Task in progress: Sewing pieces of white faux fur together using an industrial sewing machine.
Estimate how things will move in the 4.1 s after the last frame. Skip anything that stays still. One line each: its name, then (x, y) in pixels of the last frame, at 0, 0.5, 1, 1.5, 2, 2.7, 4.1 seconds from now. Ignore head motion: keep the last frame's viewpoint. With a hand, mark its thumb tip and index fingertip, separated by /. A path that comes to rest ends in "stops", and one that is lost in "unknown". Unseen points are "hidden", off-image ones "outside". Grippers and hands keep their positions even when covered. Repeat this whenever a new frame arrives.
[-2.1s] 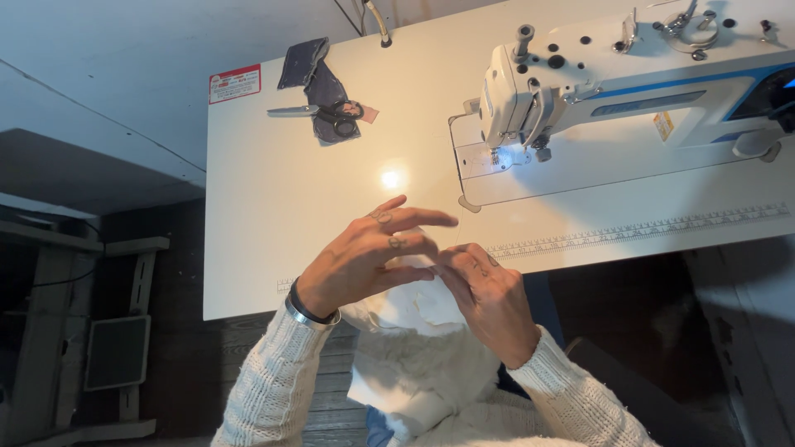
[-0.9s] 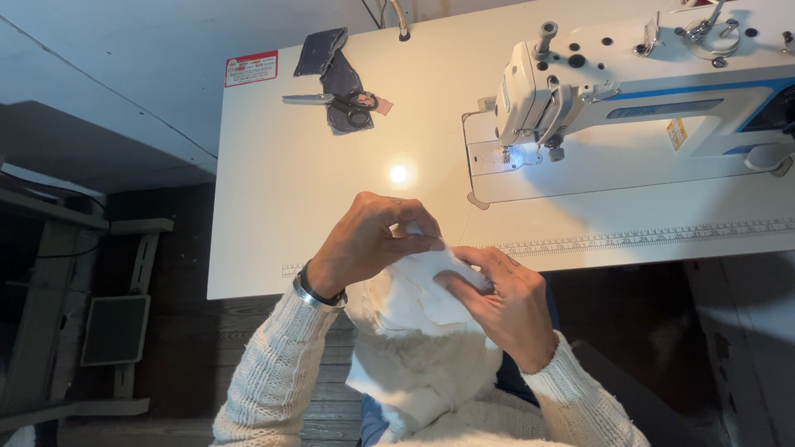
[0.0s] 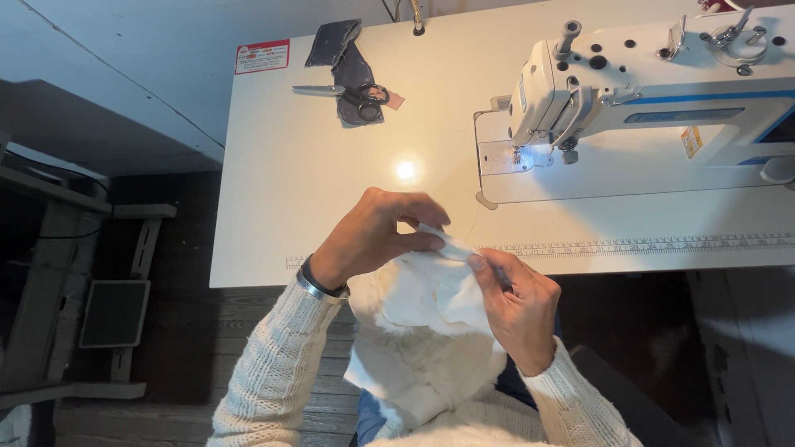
white faux fur piece: (426, 329) (447, 277) (478, 247) (486, 242) (484, 228) (474, 235) (478, 255)
left hand: (439, 241)/(446, 222) (485, 177)/(475, 149) (499, 174)/(495, 146) (513, 146)/(509, 135) (503, 158)/(504, 145) (474, 178)/(480, 167) (485, 187)/(500, 172)
right hand: (474, 257)/(474, 257) (506, 194)/(510, 184) (520, 190)/(511, 184) (525, 183)/(522, 197) (545, 171)/(543, 175) (541, 176)/(541, 177) (519, 180)/(523, 179)

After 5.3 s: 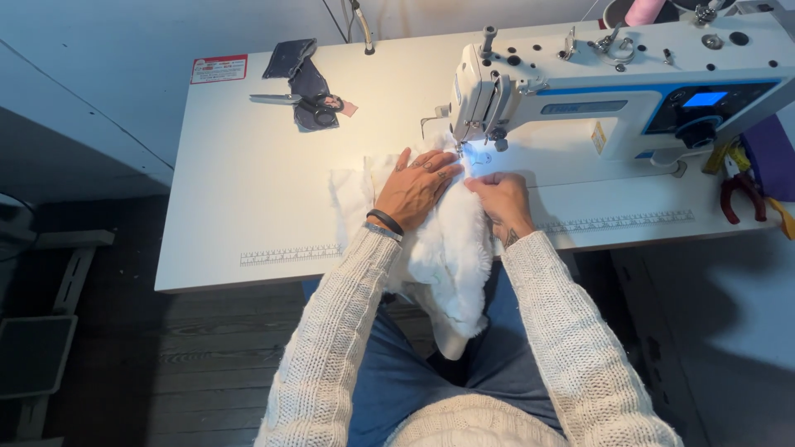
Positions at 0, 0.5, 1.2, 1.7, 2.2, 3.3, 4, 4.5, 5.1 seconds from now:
white faux fur piece: (435, 242) (437, 241) (382, 233) (397, 230) (406, 227) (418, 234) (405, 200) stops
left hand: (450, 180)/(463, 172) (449, 179)/(457, 173) (625, 184)/(650, 167) (649, 196)/(642, 202) (650, 209)/(668, 191) (391, 301)/(387, 295) (463, 213)/(453, 195) (450, 208)/(450, 194) (458, 203)/(457, 186)
right hand: (468, 183)/(475, 187) (468, 178)/(476, 183) (440, 186)/(450, 190) (459, 185)/(467, 188) (469, 189)/(473, 194) (487, 246)/(483, 234) (511, 229)/(510, 222) (473, 204)/(465, 171) (468, 220)/(461, 196)

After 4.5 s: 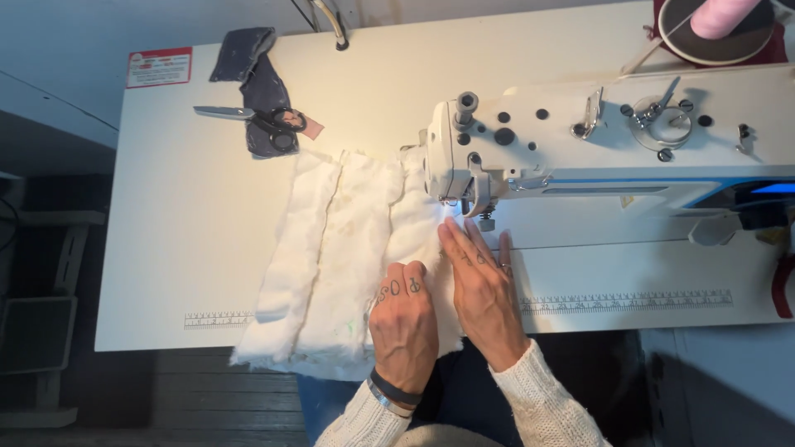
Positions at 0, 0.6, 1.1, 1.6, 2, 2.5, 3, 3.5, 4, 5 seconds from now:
white faux fur piece: (354, 261) (362, 261) (362, 263) (367, 262) (368, 261) (370, 261) (358, 271) (353, 288) (355, 299) (359, 280)
left hand: (418, 285)/(418, 268) (431, 270)/(430, 250) (429, 283)/(434, 250) (433, 284)/(436, 251) (440, 279)/(450, 250) (444, 277)/(452, 246) (449, 280)/(452, 245) (447, 280)/(451, 263) (441, 288)/(449, 271) (441, 264)/(450, 247)
right hand: (452, 266)/(442, 226) (446, 283)/(439, 254) (470, 272)/(460, 249) (444, 275)/(448, 233) (446, 292)/(452, 252) (442, 309)/(452, 267) (451, 304)/(451, 270) (457, 319)/(452, 279) (454, 321)/(449, 283) (450, 306)/(450, 262)

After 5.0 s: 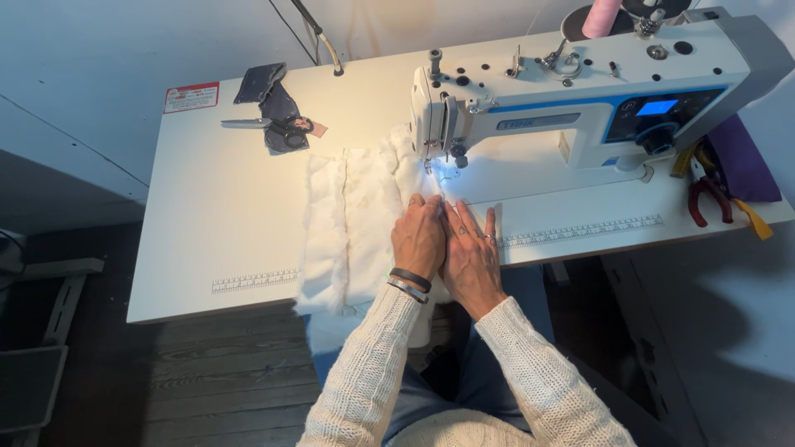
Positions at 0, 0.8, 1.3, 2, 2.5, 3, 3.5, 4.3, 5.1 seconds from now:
white faux fur piece: (369, 232) (369, 213) (379, 189) (374, 189) (374, 198) (379, 195) (380, 194) (380, 213) (377, 226)
left hand: (434, 210)/(440, 201) (427, 198)/(428, 174) (420, 204)/(425, 196) (427, 204)/(422, 182) (425, 224)/(434, 189) (434, 210)/(445, 186) (440, 205)/(443, 186) (444, 224)/(449, 200) (444, 221)/(449, 205)
right hand: (444, 250)/(441, 211) (443, 217)/(440, 188) (438, 213)/(446, 179) (429, 193)/(434, 168) (435, 221)/(436, 183) (436, 236)/(435, 200) (431, 252)/(432, 214) (442, 259)/(440, 235) (438, 269)/(441, 237)

